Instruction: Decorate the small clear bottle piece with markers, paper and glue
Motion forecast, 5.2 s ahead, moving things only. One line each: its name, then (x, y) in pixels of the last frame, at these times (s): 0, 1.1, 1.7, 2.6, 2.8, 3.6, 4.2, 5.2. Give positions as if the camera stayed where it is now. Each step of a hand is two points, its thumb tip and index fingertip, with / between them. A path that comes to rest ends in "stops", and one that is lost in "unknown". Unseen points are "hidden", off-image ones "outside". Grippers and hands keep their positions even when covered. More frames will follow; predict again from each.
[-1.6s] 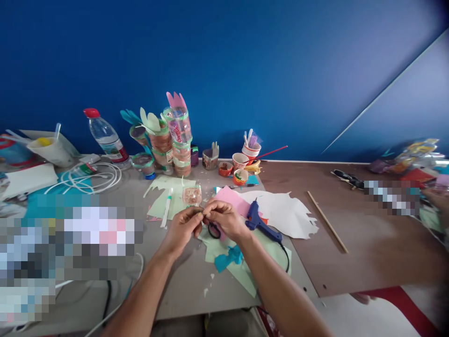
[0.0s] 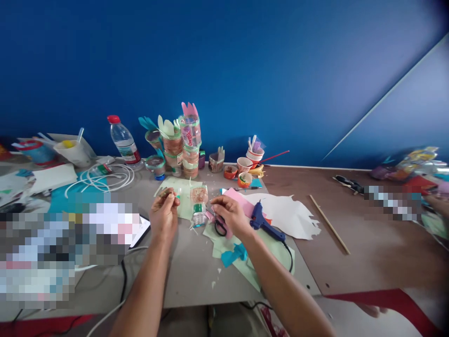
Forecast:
white marker with teal band: hidden hidden (245, 186) (238, 190) (237, 193) (230, 200) (230, 200) (254, 195)
clear bottle piece with green paper leaves: (199, 199) (199, 199) (199, 199) (182, 196) (181, 196) (191, 190) stops
small clear plastic scrap: (175, 194) (164, 194) hidden hidden hidden hidden hidden hidden
left hand: (176, 193)/(172, 191) (164, 195)/(162, 191) (222, 226)/(227, 228) (209, 219)/(212, 222) (201, 208)/(205, 209) (218, 214)/(220, 216) (216, 214)/(218, 216) (208, 220)/(209, 221)
right hand: (213, 206)/(210, 204) (173, 214)/(171, 204) (249, 193)/(245, 184) (249, 190)/(244, 190) (248, 190)/(242, 190) (224, 204)/(218, 205) (219, 206)/(215, 208) (244, 194)/(242, 189)

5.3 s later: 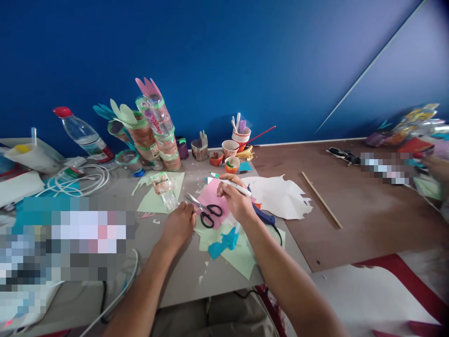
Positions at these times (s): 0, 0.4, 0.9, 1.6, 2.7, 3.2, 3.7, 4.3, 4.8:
white marker with teal band: (232, 184) (231, 186) (228, 187) (213, 202) stops
left hand: (192, 213)/(194, 214) (192, 213)/(192, 215) (186, 199)/(185, 200) (185, 200)/(183, 193) (183, 201)/(181, 192) stops
right hand: (223, 184)/(220, 179) (221, 186)/(219, 180) (221, 184)/(216, 181) (201, 204)/(196, 199) (200, 207)/(193, 204) stops

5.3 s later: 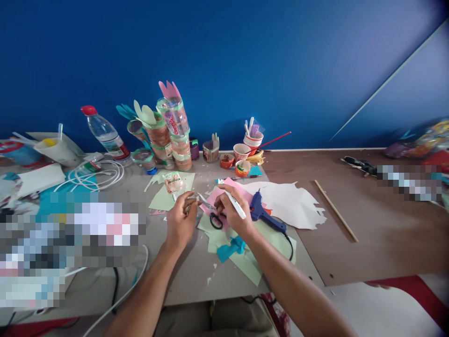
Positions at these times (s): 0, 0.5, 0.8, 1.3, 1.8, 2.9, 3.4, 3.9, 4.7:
white marker with teal band: (232, 200) (231, 203) (230, 201) (225, 203) (232, 199) (230, 205) (216, 200) (187, 196) (231, 203)
clear bottle piece with green paper leaves: (175, 184) (175, 184) (175, 184) (175, 184) (175, 184) (175, 184) (174, 190) (182, 188) (198, 185)
small clear plastic scrap: (199, 198) (201, 200) (204, 202) (209, 202) (212, 208) (193, 199) hidden hidden hidden
left hand: (196, 202)/(193, 193) (198, 204)/(198, 195) (200, 206)/(201, 196) (207, 211)/(208, 197) (212, 210)/(213, 207) (190, 198)/(189, 200) (168, 192)/(165, 196) unknown
right hand: (223, 194)/(217, 187) (221, 198)/(218, 187) (220, 201)/(217, 186) (215, 205)/(211, 192) (220, 199)/(221, 185) (218, 199)/(213, 188) (203, 201)/(205, 187) (177, 200)/(181, 186) (223, 194)/(214, 191)

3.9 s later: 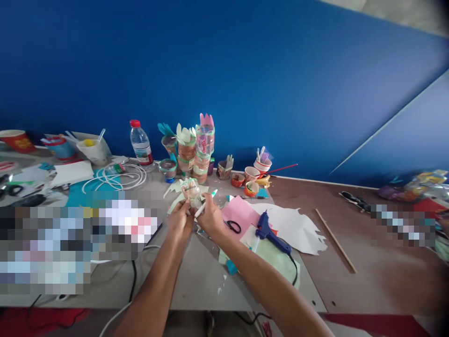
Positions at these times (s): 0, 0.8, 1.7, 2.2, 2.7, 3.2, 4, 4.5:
white marker with teal band: (204, 205) (249, 215) (245, 217) (243, 216) (245, 215) (250, 213) (235, 207) (231, 210)
clear bottle piece with green paper leaves: (202, 197) (218, 196) (219, 199) (219, 198) (220, 198) (220, 198) (207, 191) (201, 191)
right hand: (196, 207)/(200, 195) (243, 206)/(235, 202) (235, 210)/(230, 206) (235, 211)/(229, 205) (236, 210)/(231, 205) (241, 207)/(237, 202) (232, 215)/(229, 196) (234, 217)/(228, 199)

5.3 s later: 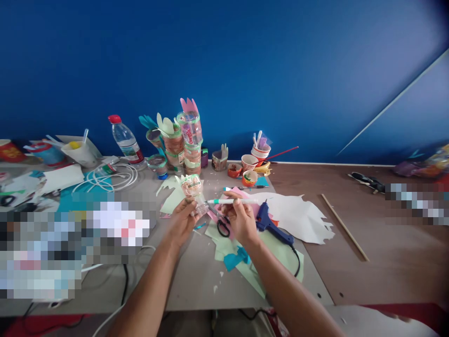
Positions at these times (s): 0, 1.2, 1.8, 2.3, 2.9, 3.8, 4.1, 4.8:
white marker with teal band: (224, 201) (214, 211) (226, 202) (229, 199) (227, 207) (221, 212) (221, 212) (209, 218)
clear bottle piece with green paper leaves: (194, 191) (206, 193) (207, 189) (210, 193) stops
small clear plastic scrap: hidden hidden hidden (201, 205) (197, 206) (197, 208) (197, 208) (171, 197)
left hand: (198, 202)/(193, 202) (206, 206)/(205, 205) (205, 205)/(202, 207) (202, 203)/(196, 203) (197, 199)/(191, 202) (199, 202)/(195, 205) (200, 202)/(197, 205) (173, 195)/(172, 195)
right hand: (235, 198)/(222, 193) (208, 215)/(205, 201) (213, 209)/(219, 193) (217, 205)/(223, 191) (235, 198)/(219, 207) (221, 202)/(210, 212) (219, 204)/(211, 214) (203, 220)/(196, 212)

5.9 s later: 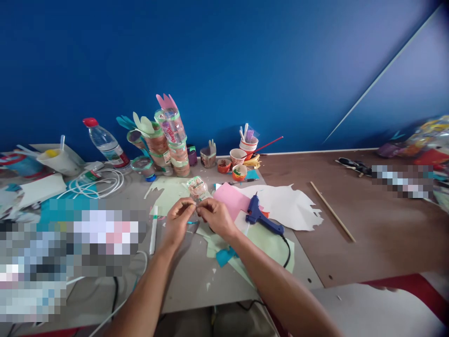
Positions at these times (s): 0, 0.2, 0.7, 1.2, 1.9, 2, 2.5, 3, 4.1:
black-handled scissors: (207, 224) (207, 224) (207, 224) (211, 223) (207, 206) (201, 208) (188, 222) (191, 219) (194, 219)
small clear plastic scrap: (196, 206) (196, 206) (189, 201) (187, 202) (185, 202) (186, 202) (189, 205) (191, 203) (187, 205)
left hand: (194, 205)/(194, 206) (197, 206)/(195, 207) (187, 200)/(183, 202) (188, 201)/(184, 201) (186, 199)/(179, 195) (187, 200)/(182, 195) (193, 203)/(189, 201) (194, 202)/(188, 199) (188, 201)/(184, 199)
right hand: (198, 209)/(196, 211) (201, 210)/(200, 213) (219, 198)/(216, 202) (215, 220)/(216, 213) (209, 211)/(211, 209) (203, 213)/(207, 210) (192, 228)/(193, 220) (193, 226)/(193, 211) (194, 222)/(190, 215)

